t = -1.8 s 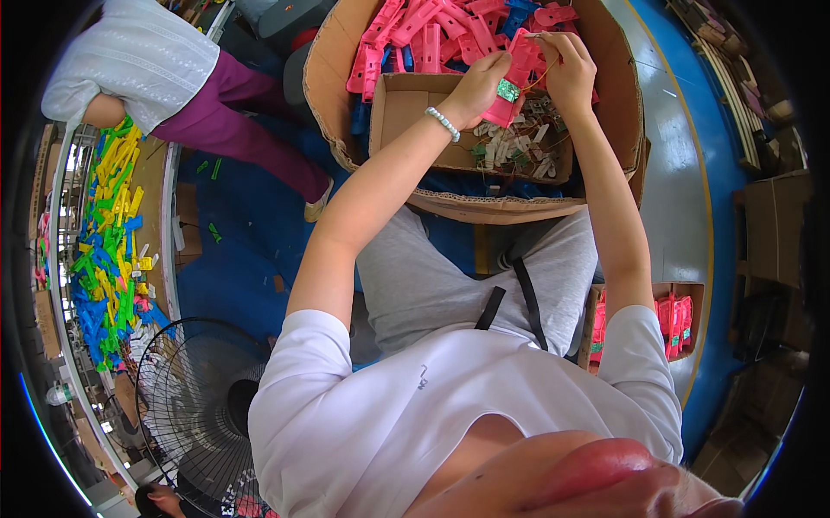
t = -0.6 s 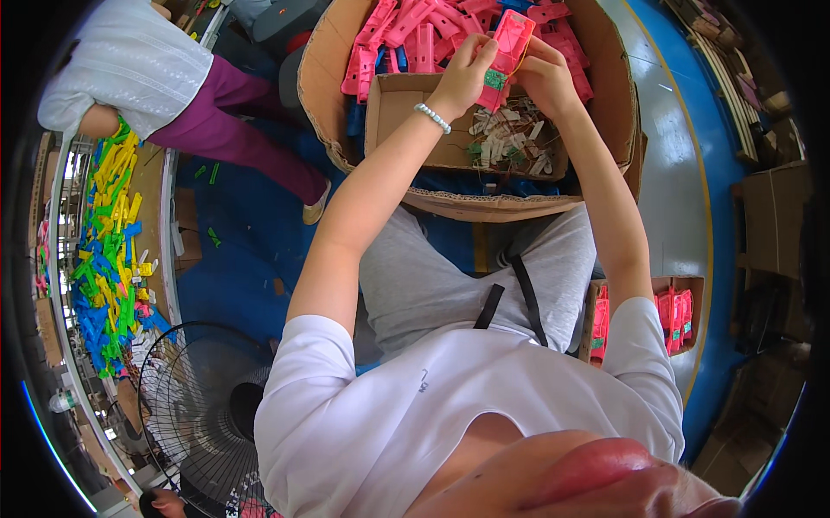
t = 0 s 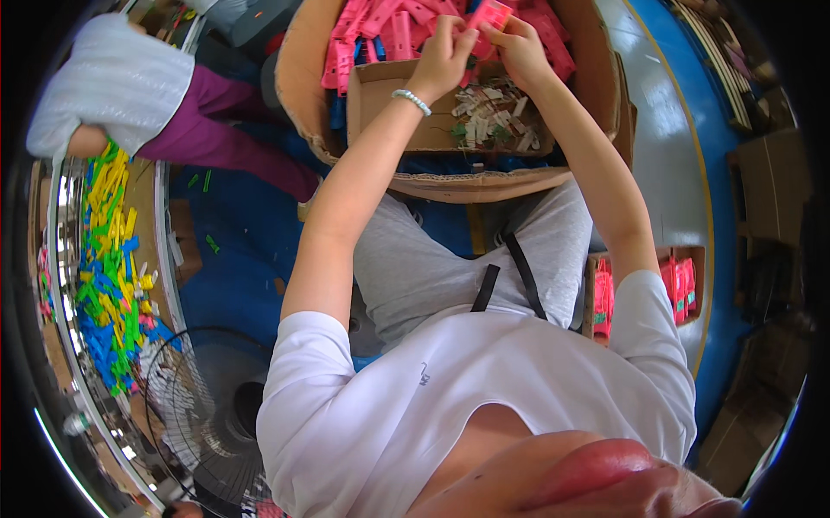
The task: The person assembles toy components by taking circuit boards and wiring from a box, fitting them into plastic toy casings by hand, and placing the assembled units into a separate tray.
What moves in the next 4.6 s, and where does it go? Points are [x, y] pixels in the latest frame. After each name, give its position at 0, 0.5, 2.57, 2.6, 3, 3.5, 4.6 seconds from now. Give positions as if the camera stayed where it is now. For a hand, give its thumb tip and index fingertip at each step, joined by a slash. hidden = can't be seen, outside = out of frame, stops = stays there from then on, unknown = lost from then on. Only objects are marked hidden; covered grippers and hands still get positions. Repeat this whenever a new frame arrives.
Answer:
pink toy casing with circuit board: [481, 34] [615, 105] [681, 264] [681, 270] hidden hidden hidden
green circuit board with wires: hidden hidden hidden hidden [484, 37] [433, 41] [443, 58]
left hand: [474, 33]/[458, 27] [486, 61]/[483, 33] [461, 71]/[463, 61] [466, 70]/[469, 60] [483, 40]/[481, 28] [424, 29]/[424, 27] [438, 42]/[441, 39]
right hand: [479, 22]/[473, 13] [668, 106]/[692, 95] [676, 271]/[684, 262] [677, 257]/[684, 247] [500, 33]/[496, 17] [437, 39]/[431, 30] [450, 59]/[446, 50]

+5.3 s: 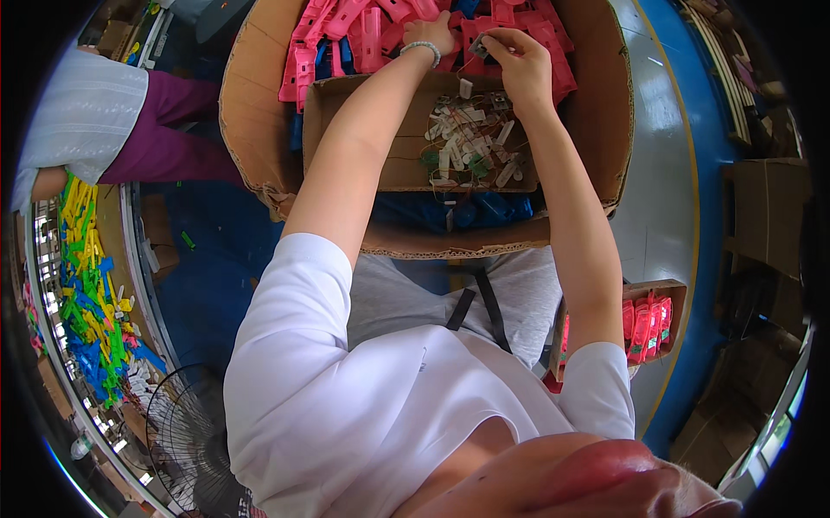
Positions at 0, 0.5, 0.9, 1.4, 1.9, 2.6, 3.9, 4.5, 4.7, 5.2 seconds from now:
pink plastic toy casing: hidden hidden [423, 22] [408, 23] [417, 31] [414, 31] [440, 37] [383, 33] [397, 29] [407, 30]
green circuit board with wires: [480, 47] [477, 57] [488, 59] [441, 47] [461, 65] [469, 44] [436, 48] [389, 22] [406, 24] [424, 41]
left hand: [446, 29]/[440, 14] [431, 45]/[431, 40] [436, 41]/[410, 29] [434, 27]/[402, 15] [411, 23]/outside [404, 24]/[411, 18] [420, 31]/[432, 13] [372, 15]/outside [391, 17]/outside [410, 23]/[390, 5]
right hand: [480, 38]/[481, 31] [481, 42]/[479, 38] [491, 45]/[488, 49] [473, 37]/[457, 36] [442, 65]/[453, 66] [474, 31]/[475, 29] [447, 39]/[447, 24] [429, 86]/[417, 76] [436, 87]/[429, 81] [459, 78]/[455, 69]

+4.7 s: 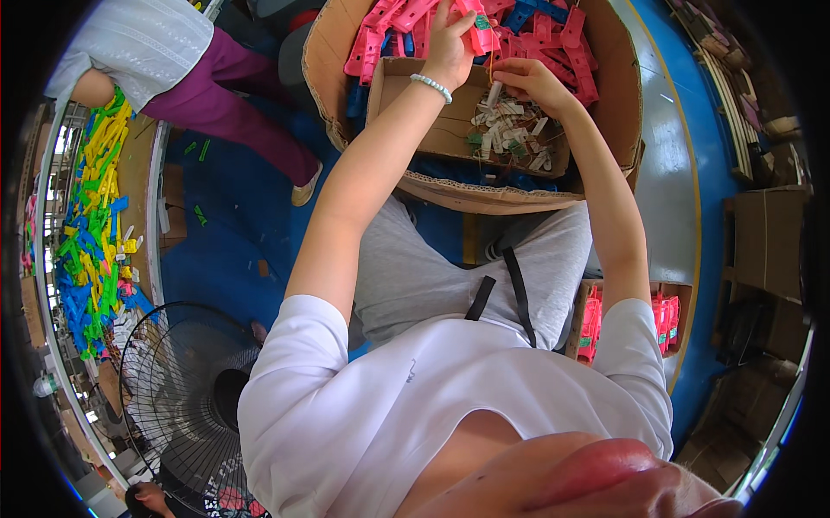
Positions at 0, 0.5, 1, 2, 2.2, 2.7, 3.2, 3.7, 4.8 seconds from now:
pink plastic toy casing: [476, 23] [479, 28] [514, 58] [518, 59] [509, 54] [511, 54] [510, 66] [517, 63] [522, 53]
green circuit board with wires: [481, 22] [488, 42] [508, 71] [513, 70] [505, 67] [503, 67] [501, 76] [507, 73] [510, 71]
left hand: [475, 13]/outside [485, 21]/[467, 8] [519, 53]/[517, 44] [515, 39]/[512, 29] [510, 36]/[503, 28] [516, 54]/[512, 51] [518, 55]/[523, 57] [514, 45]/[531, 58] [516, 40]/[513, 25]
right hand: [495, 76]/[488, 73] [510, 77]/[507, 71] [547, 34]/[550, 25] [558, 34]/[556, 27] [551, 29]/[546, 17] [550, 36]/[545, 26] [552, 36]/[548, 28] [551, 40]/[546, 26] [526, 42]/[525, 29]

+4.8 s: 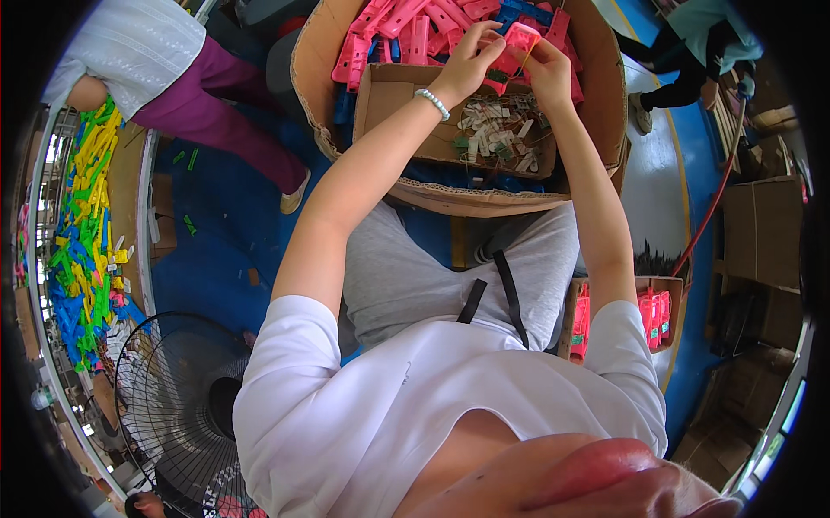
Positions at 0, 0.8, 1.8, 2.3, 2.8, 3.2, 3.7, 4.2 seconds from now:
pink plastic toy casing: [510, 57] [487, 54] [670, 313] [663, 313] stops
green circuit board with wires: [498, 75] hidden [657, 331] [664, 325] stops
left hand: [504, 45]/[501, 30] [489, 34]/[492, 26] [524, 133]/[533, 126] [507, 127]/[513, 119] [509, 123]/[514, 114] [517, 125]/[516, 119] [512, 116]/[505, 110] [452, 118]/[462, 112]
right hand: [514, 46]/[513, 34] [493, 51]/[492, 31] [677, 310]/[685, 299] [629, 320]/[638, 312] [626, 320]/[631, 318] [619, 318]/[622, 321] [585, 329]/[589, 334] [591, 325]/[598, 317]

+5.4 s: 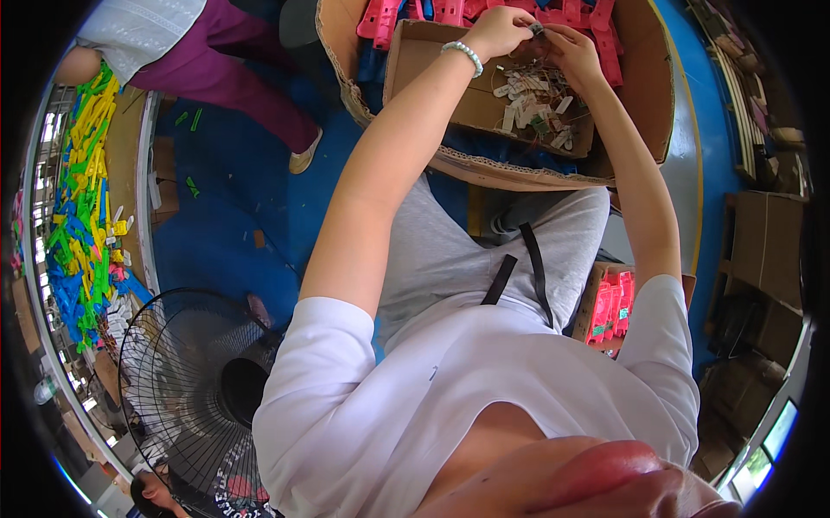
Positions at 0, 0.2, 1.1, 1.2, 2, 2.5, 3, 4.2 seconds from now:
green circuit board with wires: [536, 30] [531, 30] [534, 37] [544, 40] [542, 64] [537, 62] [542, 20] [529, 24]
pink plastic toy casing: hidden hidden hidden hidden [479, 8] [487, 8] [520, 5] [530, 16]
left hand: [522, 27]/[527, 20] [523, 30]/[526, 26] [524, 31]/[534, 30] [525, 37]/[530, 38] [481, 31]/[473, 20] [481, 7]/[478, 7] [501, 6]/[498, 0] [525, 1]/outside
right hand: [540, 27]/[531, 22] [544, 30]/[532, 27] [547, 30]/[534, 23] [551, 27]/[542, 30] [530, 52]/[531, 65] [530, 48]/[525, 51] [560, 20]/[551, 20] [540, 20]/[534, 23]

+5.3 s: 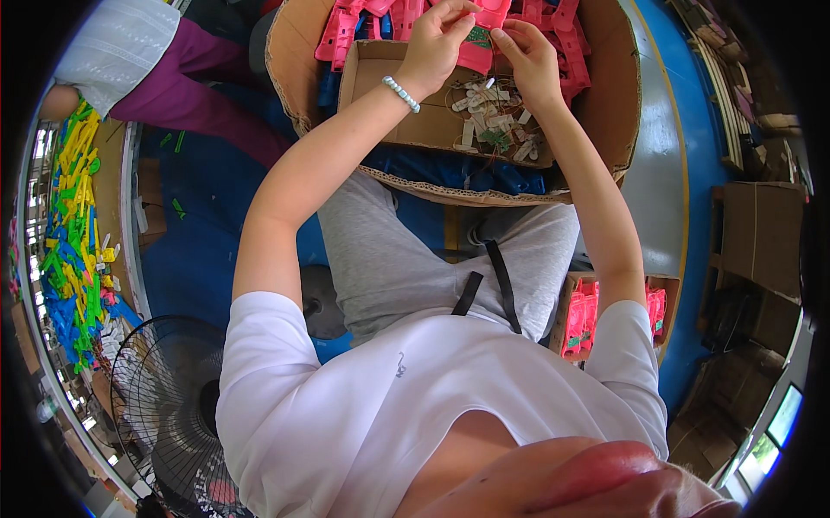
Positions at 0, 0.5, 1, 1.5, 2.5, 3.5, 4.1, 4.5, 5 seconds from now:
green circuit board with wires: [479, 36] [494, 29] [489, 31] [483, 29] [430, 15] [472, 71] [473, 70] [471, 72] [466, 70]
pink plastic toy casing: [481, 30] [496, 28] [490, 31] [483, 32] [430, 20] [478, 57] [481, 58] [482, 62] [473, 61]
left hand: [473, 14]/[479, 9] [494, 9]/[499, 3] [484, 11]/[491, 5] [476, 10]/[485, 2] [414, 0]/outside [492, 40]/[501, 33] [490, 36]/[495, 26] [491, 43]/[504, 44] [487, 43]/[496, 38]
right hand: [495, 29]/[498, 24] [513, 26]/[515, 15] [509, 26]/[509, 21] [503, 24]/[501, 21] [481, 60]/[473, 55] [519, 32]/[518, 23] [523, 25]/[520, 13] [532, 24]/[518, 18] [532, 24]/[516, 17]

